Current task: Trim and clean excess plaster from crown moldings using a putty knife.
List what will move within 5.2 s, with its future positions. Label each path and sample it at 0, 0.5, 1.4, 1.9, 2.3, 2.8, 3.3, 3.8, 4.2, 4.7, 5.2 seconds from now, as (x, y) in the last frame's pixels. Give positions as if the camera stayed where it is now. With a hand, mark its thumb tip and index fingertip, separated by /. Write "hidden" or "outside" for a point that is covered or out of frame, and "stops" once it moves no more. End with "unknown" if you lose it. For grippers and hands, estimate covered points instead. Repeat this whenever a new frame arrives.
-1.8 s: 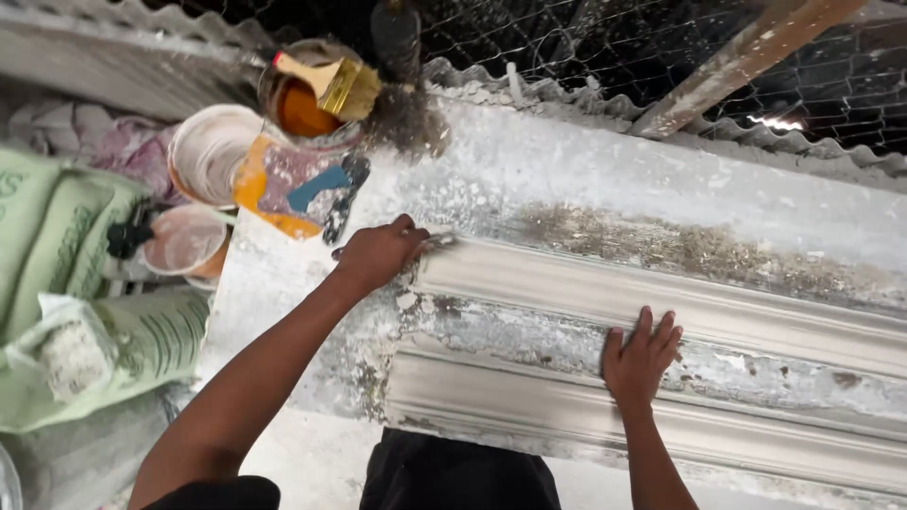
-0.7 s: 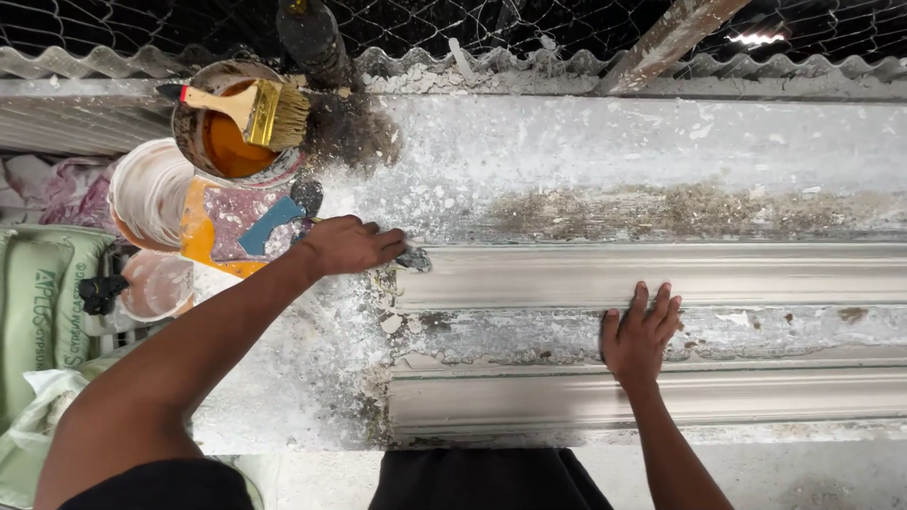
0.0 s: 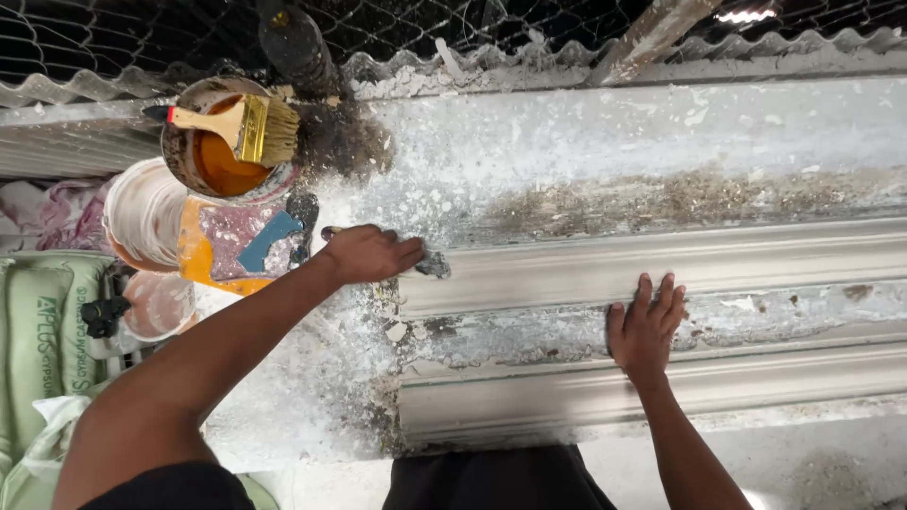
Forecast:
small metal putty knife: (425, 262) (408, 257) (473, 255) (486, 246) (516, 246) (553, 243) (573, 250) (570, 243) (582, 246) (622, 242) (659, 240)
left hand: (397, 258)/(414, 252) (377, 253)/(398, 244) (445, 252)/(465, 243) (458, 243)/(478, 235) (489, 241)/(506, 234) (527, 238)/(544, 232) (548, 245)/(566, 238) (543, 242)/(560, 235) (557, 244)/(571, 234) (597, 237)/(617, 229) (636, 236)/(648, 229)
right hand: (614, 307)/(644, 276) (616, 302)/(647, 273) (613, 304)/(642, 272) (614, 301)/(645, 270) (615, 300)/(645, 271) (601, 301)/(633, 270) (778, 283)/(805, 258) (784, 282)/(816, 258) stops

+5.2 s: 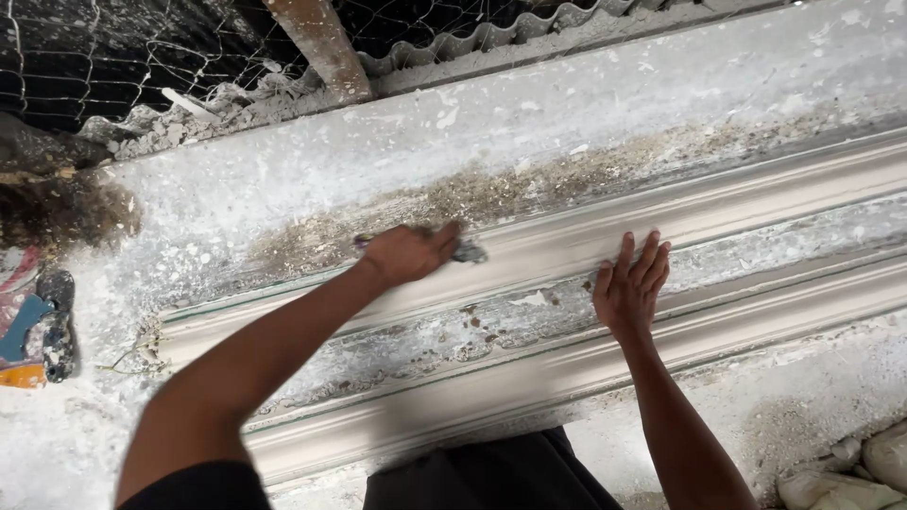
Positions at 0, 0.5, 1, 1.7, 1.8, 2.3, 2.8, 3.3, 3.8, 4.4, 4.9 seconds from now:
small metal putty knife: (461, 251) (495, 235) (537, 226) (547, 214) (551, 217) (568, 211) (589, 210) (584, 208) (600, 200) (638, 189) (641, 192)
left hand: (433, 253)/(449, 241) (468, 238)/(484, 227) (517, 229)/(528, 219) (522, 218)/(539, 203) (524, 218)/(543, 203) (540, 213)/(562, 202) (560, 214)/(576, 203) (555, 210)/(571, 200) (573, 205)/(587, 193) (611, 191)/(624, 183) (619, 199)/(626, 189)
right hand: (605, 262)/(629, 233) (599, 261)/(622, 231) (585, 267)/(607, 236) (749, 216)/(791, 182) (756, 215)/(796, 183) (759, 216)/(801, 184) (761, 214)/(802, 182) (758, 213)/(798, 181) (743, 218)/(797, 180) (744, 215)/(797, 179) (736, 221)/(794, 187)

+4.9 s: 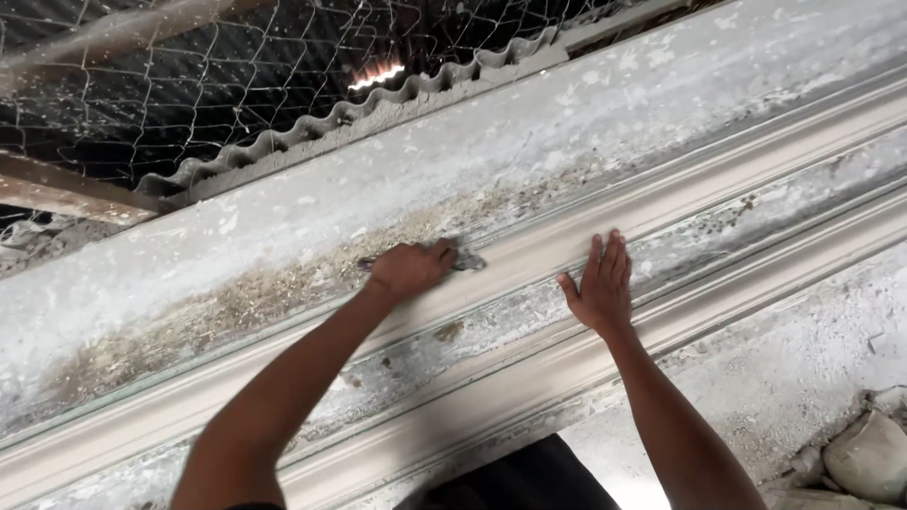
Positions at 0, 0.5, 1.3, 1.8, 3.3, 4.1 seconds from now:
small metal putty knife: (459, 259) (472, 247) (543, 215) (535, 233) (581, 205) (616, 188)
left hand: (437, 270)/(446, 258) (446, 257)/(461, 244) (529, 231)/(534, 219) (510, 240)/(522, 229) (565, 215)/(566, 204) (595, 194)/(604, 186)
right hand: (558, 274)/(599, 236) (556, 266)/(593, 229) (721, 214)/(734, 182) (713, 211)/(725, 180) (712, 209)/(722, 178) (712, 209)/(728, 173)

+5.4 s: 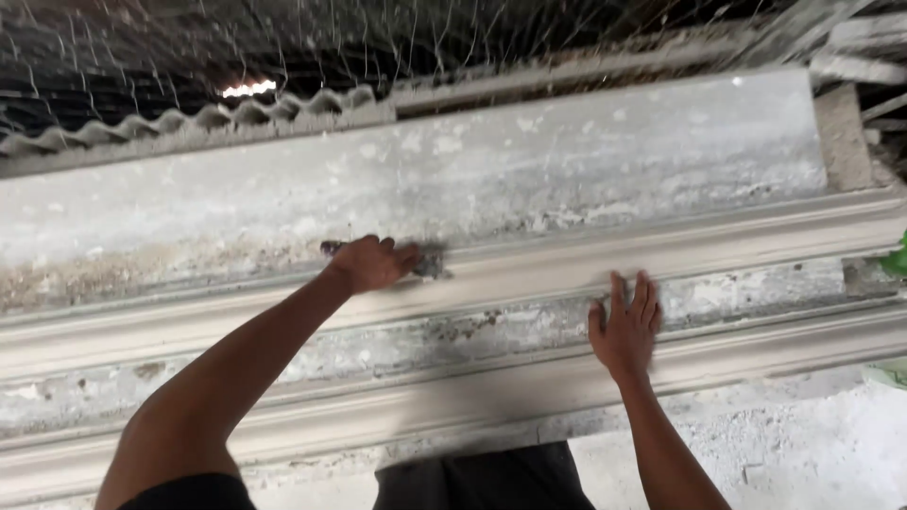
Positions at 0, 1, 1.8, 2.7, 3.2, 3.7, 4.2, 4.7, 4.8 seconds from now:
small metal putty knife: (424, 262) (456, 255) (495, 249) (559, 246) (495, 251) (560, 253) (554, 253) (591, 244) (605, 244)
left hand: (397, 266)/(412, 257) (427, 253)/(441, 250) (468, 248)/(480, 241) (533, 243)/(546, 238) (502, 269)/(492, 258) (544, 251)/(550, 242) (527, 251)/(544, 243) (565, 247)/(579, 240) (578, 245)/(592, 238)
right hand: (595, 306)/(616, 274) (596, 303)/(617, 271) (590, 302)/(612, 269) (583, 319)/(604, 280) (770, 322)/(795, 291) (764, 297)/(783, 267) stops

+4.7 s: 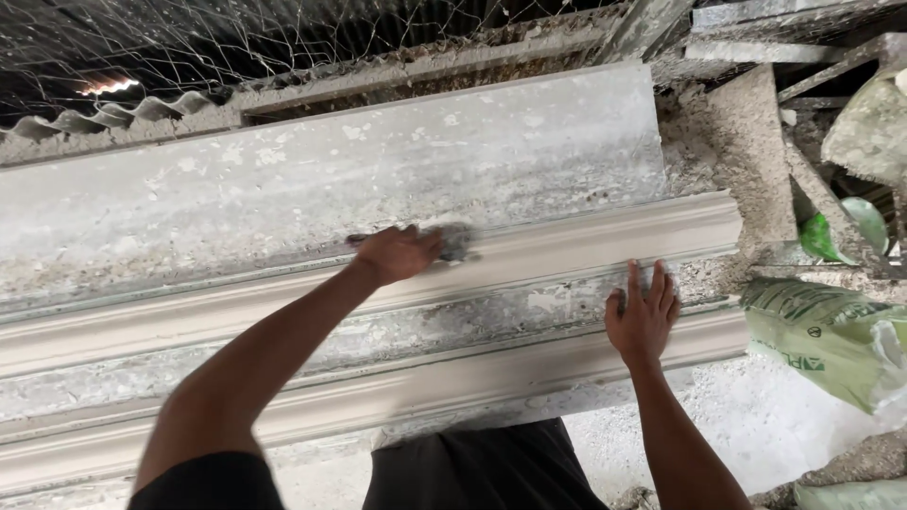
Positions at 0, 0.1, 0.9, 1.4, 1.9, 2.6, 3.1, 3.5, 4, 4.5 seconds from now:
small metal putty knife: (446, 248) (458, 248) (502, 239) (499, 244) (522, 239) (571, 238) (591, 234) (614, 237) (614, 233) (639, 230)
left hand: (419, 253)/(434, 244) (431, 249)/(446, 241) (479, 239)/(491, 232) (476, 247)/(489, 239) (490, 240)/(510, 231) (547, 240)/(559, 230) (570, 240)/(576, 229) (590, 238)/(598, 233) (593, 229)/(597, 223) (620, 228)/(625, 219)
right hand: (617, 291)/(631, 262) (615, 291)/(629, 262) (612, 295)/(627, 264) (617, 302)/(632, 270) (644, 305)/(656, 269) (701, 291)/(727, 257) (704, 290)/(731, 255) stops

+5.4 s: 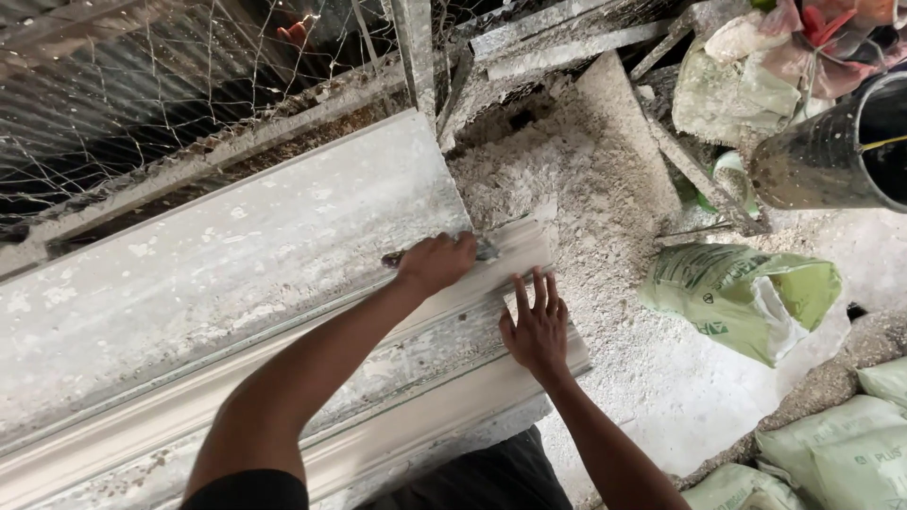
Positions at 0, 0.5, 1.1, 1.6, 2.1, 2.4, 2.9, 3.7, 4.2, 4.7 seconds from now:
small metal putty knife: (478, 251) (488, 245) (468, 255) (485, 247) (505, 238) (491, 244) (513, 235) (516, 232) (490, 247) (501, 241)
left hand: (460, 251)/(461, 244) (469, 246)/(472, 241) (447, 255)/(449, 249) (471, 247)/(470, 242) (488, 238)/(486, 235) (475, 242)/(473, 239) (494, 231)/(493, 233) (498, 231)/(495, 235) (469, 243)/(465, 246) (478, 237)/(477, 241)

